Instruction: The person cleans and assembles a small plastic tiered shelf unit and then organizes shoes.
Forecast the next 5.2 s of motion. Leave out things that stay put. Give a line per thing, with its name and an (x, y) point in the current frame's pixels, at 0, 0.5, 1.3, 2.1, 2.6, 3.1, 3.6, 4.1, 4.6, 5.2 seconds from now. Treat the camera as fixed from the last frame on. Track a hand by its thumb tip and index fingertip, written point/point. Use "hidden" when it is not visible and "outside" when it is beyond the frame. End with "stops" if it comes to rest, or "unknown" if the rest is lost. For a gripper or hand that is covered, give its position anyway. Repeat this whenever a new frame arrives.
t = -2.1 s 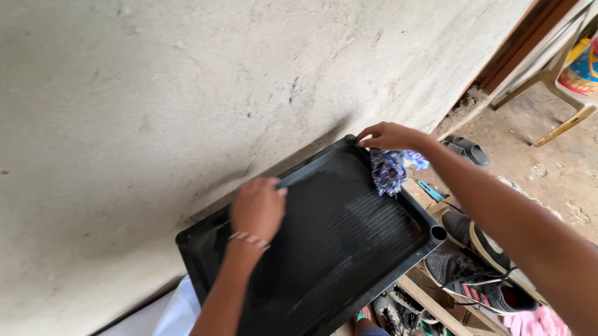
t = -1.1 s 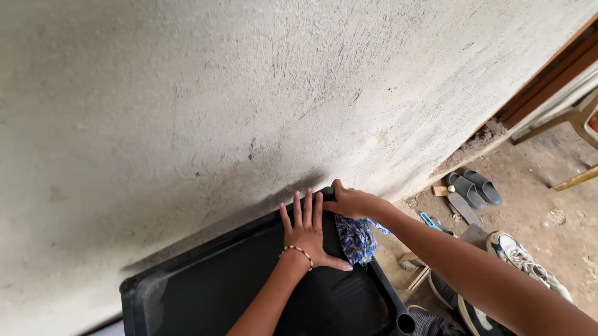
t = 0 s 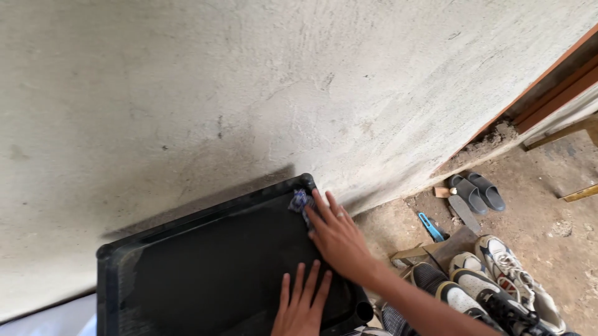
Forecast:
blue floral patterned cloth: (306, 207) (316, 228) (259, 259) (229, 261) (150, 288) (152, 301) (102, 275) (222, 239) (292, 219) (254, 261)
left hand: (325, 303)/(324, 269) outside/(320, 276) (206, 259)/(179, 238) (89, 298)/(112, 284) (103, 298)/(123, 278) (96, 300)/(121, 278) (112, 299)/(123, 281) (107, 302)/(133, 293) (110, 304)/(133, 296) (116, 300)/(139, 298)
right hand: (308, 233)/(308, 204) (305, 260)/(298, 240) (288, 221)/(271, 206) (197, 277)/(200, 232) (110, 300)/(116, 256) (137, 309)/(113, 303) (69, 268)/(54, 246) (193, 222)/(206, 210) (270, 203)/(280, 170) (224, 252)/(248, 220)

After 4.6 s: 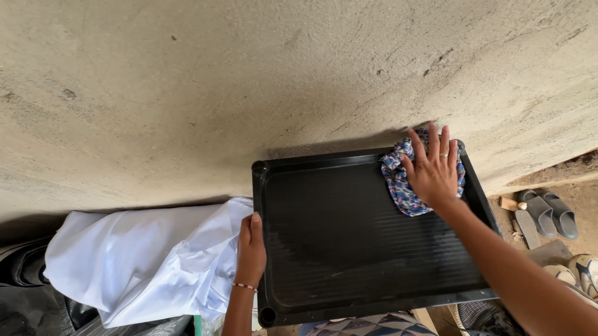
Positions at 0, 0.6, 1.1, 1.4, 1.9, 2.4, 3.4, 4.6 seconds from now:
blue floral patterned cloth: (420, 174) (382, 205) (306, 210) (332, 205) (412, 195) (437, 193) (448, 176) (379, 198)
right hand: (402, 156)/(414, 127) (356, 192)/(380, 167) (279, 204)/(290, 174) (324, 193)/(316, 171) (407, 183)/(400, 162) (438, 181)/(443, 162) (453, 141)/(458, 146) (358, 191)/(380, 162)

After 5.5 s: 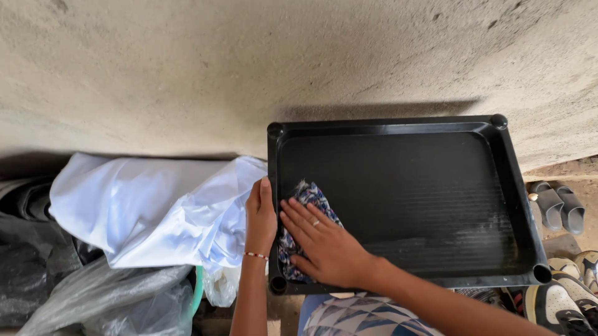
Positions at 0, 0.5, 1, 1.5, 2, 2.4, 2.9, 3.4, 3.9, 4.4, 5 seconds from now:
blue floral patterned cloth: (306, 229) (285, 236) (299, 275) (318, 271) (329, 267) (273, 233) (267, 229) (326, 276) (356, 268) (343, 277) (298, 278)
left hand: (263, 181)/(274, 185) (257, 231)/(262, 224) (257, 230)/(269, 243) (257, 232)/(271, 246) (247, 239)/(267, 231) (227, 256)/(250, 238) (209, 261)/(252, 235) (218, 256)/(263, 231) (240, 252)/(265, 237) (243, 257)/(266, 241) (235, 252)/(255, 244)
right hand: (290, 257)/(285, 211) (277, 271)/(284, 223) (305, 294)/(296, 273) (305, 294)/(287, 273) (315, 262)/(296, 253) (259, 256)/(235, 232) (251, 278)/(237, 233) (329, 311)/(309, 298) (331, 299)/(314, 271) (309, 288)/(303, 277) (272, 270)/(267, 247)

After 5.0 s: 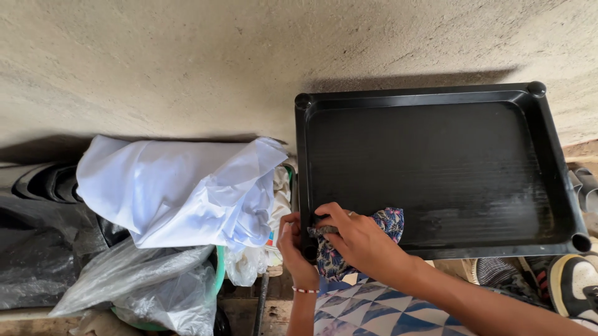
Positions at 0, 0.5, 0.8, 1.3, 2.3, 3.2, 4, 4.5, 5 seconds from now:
blue floral patterned cloth: (355, 243) (346, 234) (345, 163) (373, 223) (396, 181) (409, 203) (373, 215) (473, 216) (526, 192)
left hand: (284, 224)/(302, 215) (293, 224)/(302, 211) (303, 223)/(314, 213) (302, 218)/(316, 211) (353, 211)/(341, 207) (309, 194)/(294, 182) (309, 196)/(294, 181) (303, 192)/(289, 182) (298, 191)/(285, 180)
right hand: (326, 237)/(320, 215) (322, 218)/(318, 206) (321, 138)/(321, 128) (345, 237)/(338, 225) (430, 169)/(422, 127) (402, 246)/(371, 223) (357, 257)/(344, 243) (446, 261)/(432, 235) (514, 227)/(503, 209)

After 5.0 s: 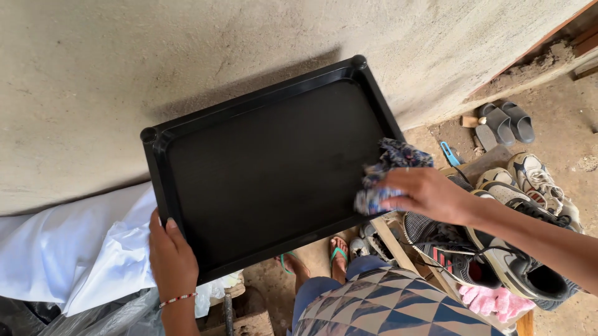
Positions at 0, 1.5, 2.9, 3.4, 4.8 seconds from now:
blue floral patterned cloth: (391, 175) (365, 171) (380, 175) (373, 185) (337, 117)
left hand: (170, 221)/(162, 211) (365, 205)/(376, 188) (423, 222)/(405, 170) (407, 205)/(400, 174) (358, 146)/(357, 110)
right hand: (383, 211)/(376, 195) (431, 152)/(399, 147) (434, 157)/(396, 154) (435, 156)/(397, 153) (417, 161)/(388, 164)

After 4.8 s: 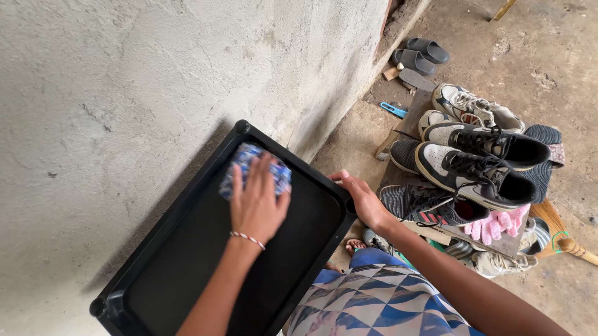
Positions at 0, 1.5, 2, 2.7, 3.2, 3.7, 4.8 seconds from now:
blue floral patterned cloth: (254, 174) (258, 158) (336, 193) (342, 202) (320, 214) (313, 234) outside
left hand: (288, 187)/(269, 157) (293, 145)/(288, 127) (378, 200)/(375, 172) (329, 198)/(318, 178) outside outside outside
right hand: (347, 171)/(328, 183) (348, 170)/(324, 190) (396, 170)/(370, 167) (352, 168)/(350, 141) (327, 253)/(308, 214) (299, 269)/(282, 249) outside/(127, 325)

